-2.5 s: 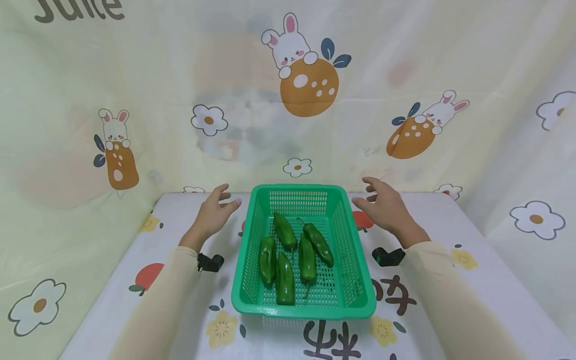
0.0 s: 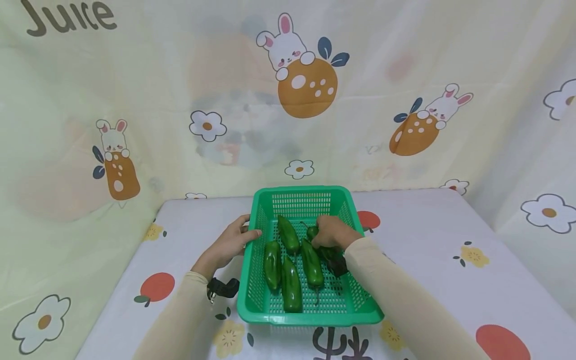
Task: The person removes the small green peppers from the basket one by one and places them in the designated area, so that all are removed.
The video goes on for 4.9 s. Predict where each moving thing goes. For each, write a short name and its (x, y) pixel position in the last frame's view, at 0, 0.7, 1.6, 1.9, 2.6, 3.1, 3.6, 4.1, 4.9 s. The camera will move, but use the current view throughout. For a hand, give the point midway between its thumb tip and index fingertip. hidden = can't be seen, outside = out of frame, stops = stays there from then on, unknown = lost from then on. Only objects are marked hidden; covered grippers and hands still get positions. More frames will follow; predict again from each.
small green pepper: (325, 250) (324, 238) (347, 212) (356, 206) (375, 208) (382, 216) (386, 223) (387, 230) (387, 236)
right hand: (324, 232) (324, 222) (349, 197) (359, 192) (379, 196) (385, 204) (389, 210) (391, 217) (390, 223)

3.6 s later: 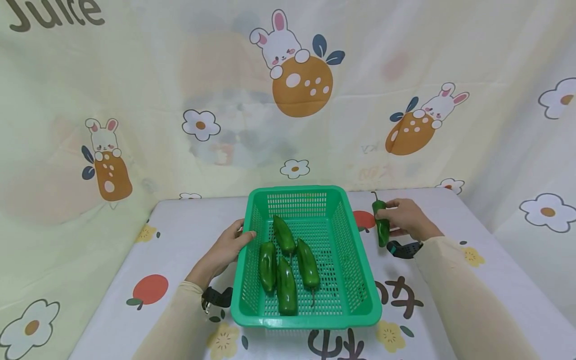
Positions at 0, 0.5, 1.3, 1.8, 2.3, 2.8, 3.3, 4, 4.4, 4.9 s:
small green pepper: (382, 223) (382, 229) (380, 235) stops
right hand: (385, 210) (387, 217) (387, 223) (384, 213) (365, 191) (334, 195) (315, 225) (311, 245) (310, 254) (310, 248)

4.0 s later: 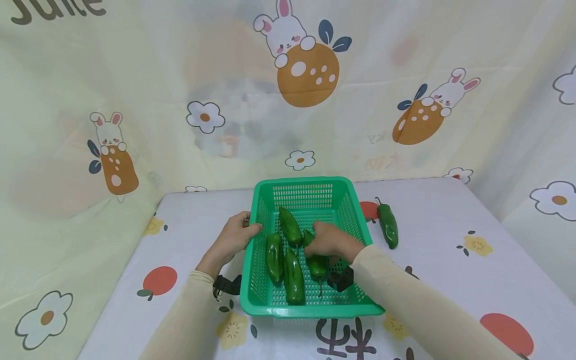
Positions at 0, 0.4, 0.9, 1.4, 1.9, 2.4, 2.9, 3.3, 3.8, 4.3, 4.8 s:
small green pepper: (316, 259) (316, 260) (316, 257) (320, 243) (331, 228) (349, 219) (374, 212) (388, 211) (396, 212) (405, 214) (407, 215)
right hand: (317, 237) (317, 246) (317, 240) (322, 230) (333, 217) (350, 207) (375, 201) (389, 202) (399, 202) (408, 204) (411, 206)

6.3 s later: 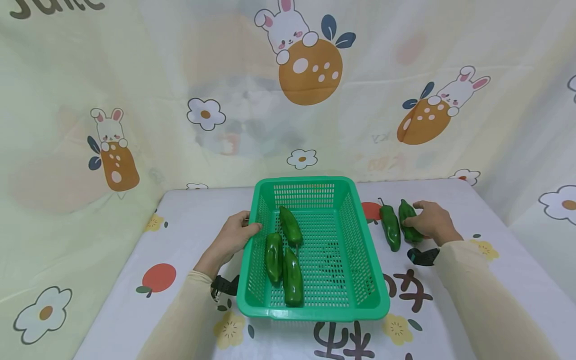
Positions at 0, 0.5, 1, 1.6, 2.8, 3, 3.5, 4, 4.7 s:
small green pepper: (291, 227) (291, 227) (291, 227) (291, 227) (297, 223) (299, 219) (313, 215) (331, 211) (360, 203)
right hand: (417, 214) (417, 211) (383, 183) (310, 199) (307, 218) (309, 215) (321, 212) (339, 208) (365, 202)

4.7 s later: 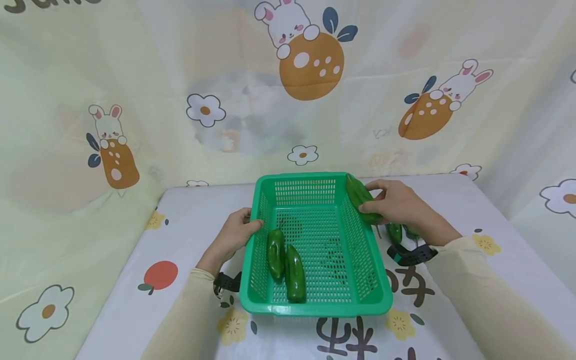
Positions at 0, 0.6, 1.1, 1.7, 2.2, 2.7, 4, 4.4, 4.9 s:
small green pepper: (362, 199) (396, 197) (419, 198) (430, 201) (434, 205) (432, 209) (430, 215) stops
right hand: (367, 198) (402, 195) (426, 198) (437, 201) (441, 206) (441, 208) (439, 214) (439, 205) (363, 189)

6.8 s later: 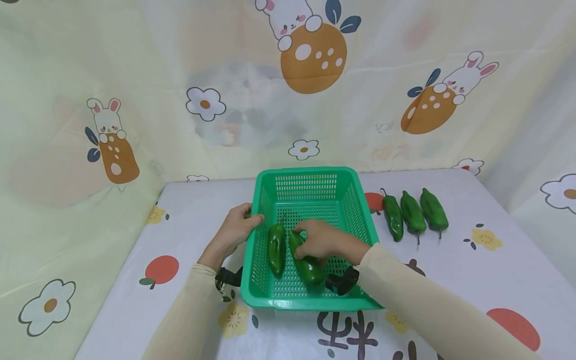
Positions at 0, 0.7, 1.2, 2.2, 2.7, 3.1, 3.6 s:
small green pepper: (306, 261) (322, 244) (336, 237) (364, 229) (384, 230) (403, 234) (410, 245)
right hand: (304, 242) (322, 224) (337, 216) (364, 208) (386, 208) (406, 214) (415, 226)

